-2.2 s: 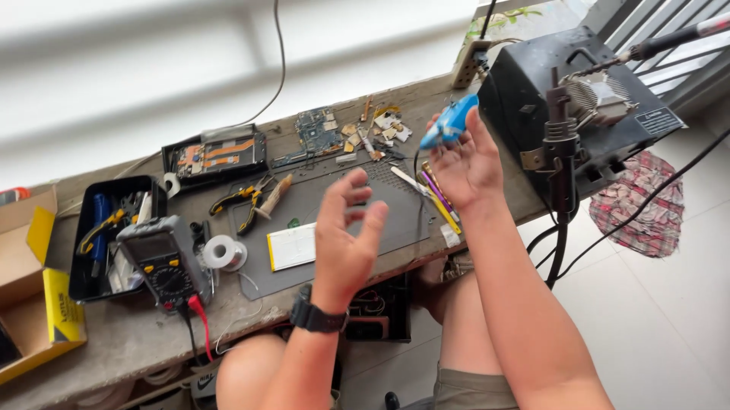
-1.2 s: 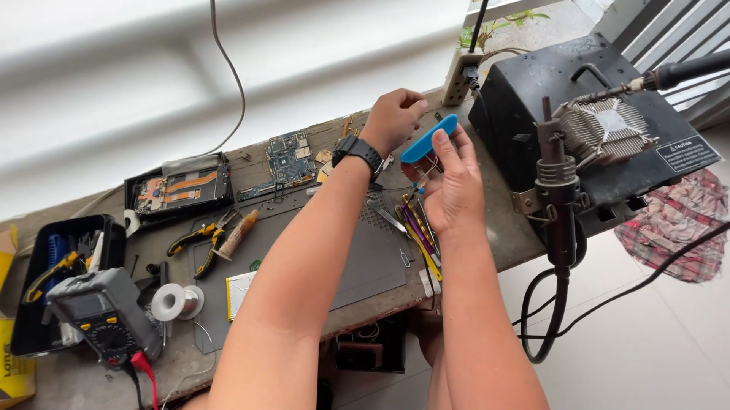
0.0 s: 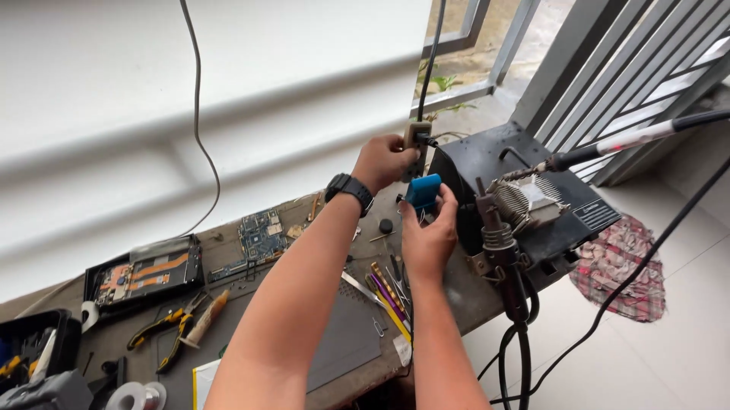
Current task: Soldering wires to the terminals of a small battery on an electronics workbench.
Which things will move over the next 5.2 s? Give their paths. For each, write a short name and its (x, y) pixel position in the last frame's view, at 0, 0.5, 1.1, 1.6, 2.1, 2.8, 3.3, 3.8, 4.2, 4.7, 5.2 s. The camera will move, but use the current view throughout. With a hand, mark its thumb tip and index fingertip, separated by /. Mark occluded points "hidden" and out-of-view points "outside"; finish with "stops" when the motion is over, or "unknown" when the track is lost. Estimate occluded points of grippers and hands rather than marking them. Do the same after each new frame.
blue battery charger: (424, 191) (422, 190) (424, 186) (426, 184) (418, 163) (416, 178) (409, 176) (407, 181) (412, 191) stops
thin black two-lead wire: (412, 330) (408, 326) hidden hidden (404, 236) (392, 240) (391, 243) (386, 243) (387, 241) (404, 304) (417, 338)
beige power strip: (416, 148) (416, 148) (416, 151) (421, 149) (412, 128) (412, 145) (404, 145) (403, 149) (412, 154) stops
left hand: (418, 153)/(414, 148) (417, 153)/(415, 152) (430, 182)/(416, 147) (432, 179)/(420, 146) (421, 153)/(405, 127) (419, 168)/(403, 143) (410, 168)/(394, 142) (411, 171)/(393, 146) (377, 218)/(365, 198) (406, 326)/(404, 310) (409, 320)/(416, 326)
right hand: (405, 204)/(445, 187) (404, 202)/(444, 184) (403, 197)/(444, 178) (409, 196)/(448, 172) (379, 246)/(419, 208) (381, 251)/(386, 237) (379, 254)/(381, 243) (378, 257)/(380, 247) (391, 248)/(389, 240) (399, 235)/(393, 237) (426, 340)/(417, 337)

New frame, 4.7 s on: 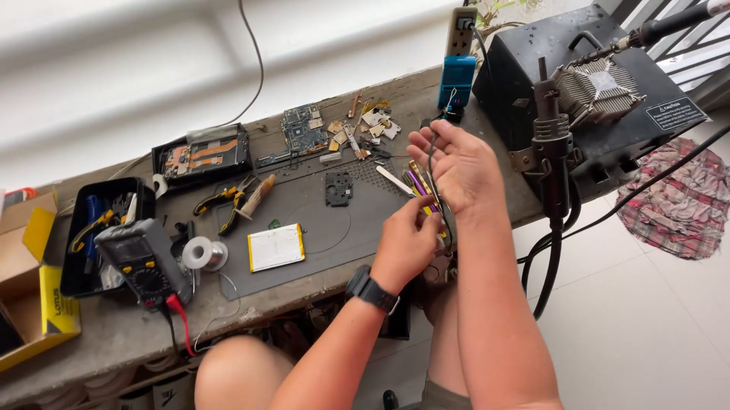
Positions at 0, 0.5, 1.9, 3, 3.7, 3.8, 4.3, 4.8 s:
thin black two-lead wire: (436, 194) (446, 223) (378, 321) (381, 258) (341, 314) (356, 349) (291, 395) (297, 320)
left hand: (436, 214)/(435, 202) (439, 205)/(446, 213) (342, 251)/(367, 235) (356, 229)/(369, 226) (283, 331)/(313, 325) (303, 362)/(332, 339) (317, 350)/(317, 339) (296, 282)/(313, 288)
right hand: (439, 122)/(432, 127) (454, 222)/(445, 221) (379, 334)/(363, 334) (387, 267)/(372, 266) (370, 306)/(394, 329) (387, 303)/(384, 294) (294, 395)/(274, 387) (262, 292)/(269, 296)

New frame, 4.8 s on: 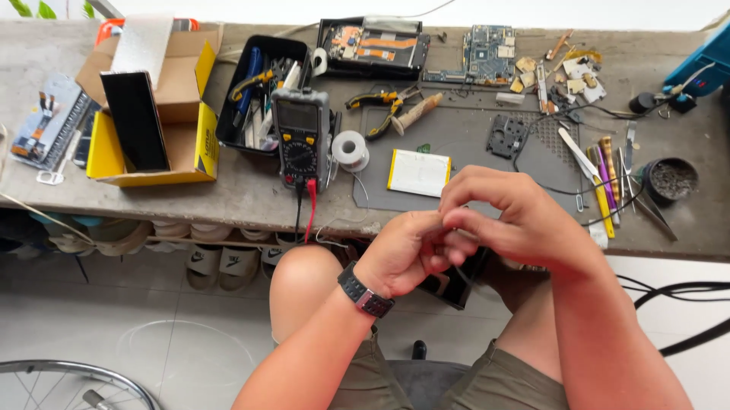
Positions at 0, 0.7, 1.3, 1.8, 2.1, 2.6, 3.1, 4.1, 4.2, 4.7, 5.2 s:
thin black two-lead wire: (454, 256) (474, 203) (474, 214) (496, 216) (494, 225) (477, 233) (466, 233) (476, 195) (484, 201) (474, 196) (483, 211)
flat silver battery with yellow edges: (419, 173) (419, 173) (419, 173) (419, 173) (419, 173) (426, 173) (432, 180) (467, 166) stops
left hand: (455, 217)/(469, 231) (471, 148)/(470, 140) (478, 158)/(472, 162) (506, 161)/(504, 163) (495, 155)/(500, 155) (416, 196)/(404, 152) (414, 187)/(401, 139) (476, 194)/(486, 179) (483, 195)/(498, 187) (463, 178)/(479, 173) (487, 200)/(488, 179)
right hand: (448, 216)/(447, 223) (493, 152)/(480, 159) (482, 170)/(469, 178) (504, 174)/(501, 172) (511, 176)/(513, 166) (467, 158)/(460, 150) (463, 172)/(458, 165) (489, 170)/(487, 169) (495, 171)/(490, 171) (507, 167)/(513, 163) (499, 175)/(505, 168)

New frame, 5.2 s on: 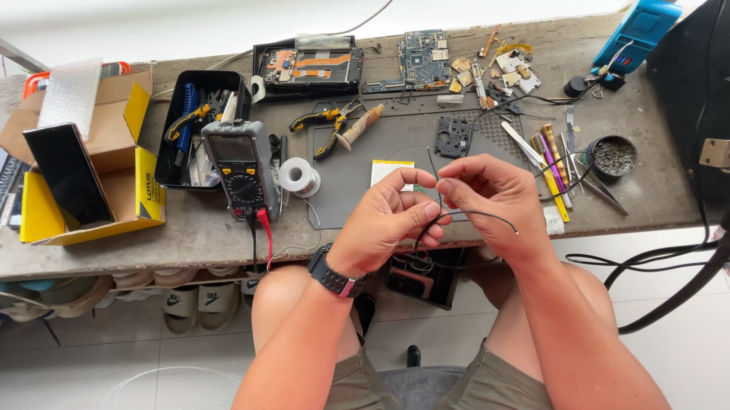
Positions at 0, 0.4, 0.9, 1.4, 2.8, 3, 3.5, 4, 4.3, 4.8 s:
thin black two-lead wire: (433, 219) (419, 203) (431, 227) (428, 228) (418, 223) (418, 221) (416, 224) stops
left hand: (435, 208)/(435, 185) (418, 181)/(407, 159) (402, 171)/(400, 168) (409, 180)/(408, 173) (390, 219)/(390, 221) (390, 219)/(390, 221) (391, 216)/(391, 219) (393, 222)/(391, 226) stops
right hand: (443, 181)/(448, 173) (448, 180)/(444, 172) (443, 180)/(435, 185) (441, 183)/(434, 178) (428, 219)/(424, 222) (425, 220)/(423, 216) (424, 219)/(423, 224) stops

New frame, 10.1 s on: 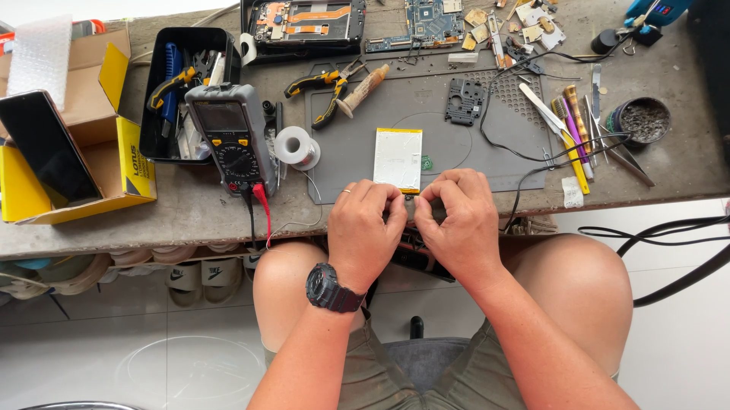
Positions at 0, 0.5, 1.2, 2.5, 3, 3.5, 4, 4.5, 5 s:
thin black two-lead wire: (413, 198) (413, 198) (414, 197) (413, 198) (414, 198) (415, 197) (419, 216) (413, 236) (450, 216)
left hand: (396, 198)/(394, 203) (396, 197)/(394, 203) (396, 198)/(394, 203) (396, 198)/(394, 203) (396, 198)/(394, 203) (397, 197)/(395, 202) (388, 207)/(389, 211) (388, 211)/(390, 219) (412, 219)/(413, 213)
right hand: (423, 196)/(428, 203) (424, 196)/(429, 203) (424, 196)/(429, 202) (424, 195)/(429, 203) (424, 196)/(430, 202) (424, 196)/(430, 204) (478, 395)/(491, 404) unknown

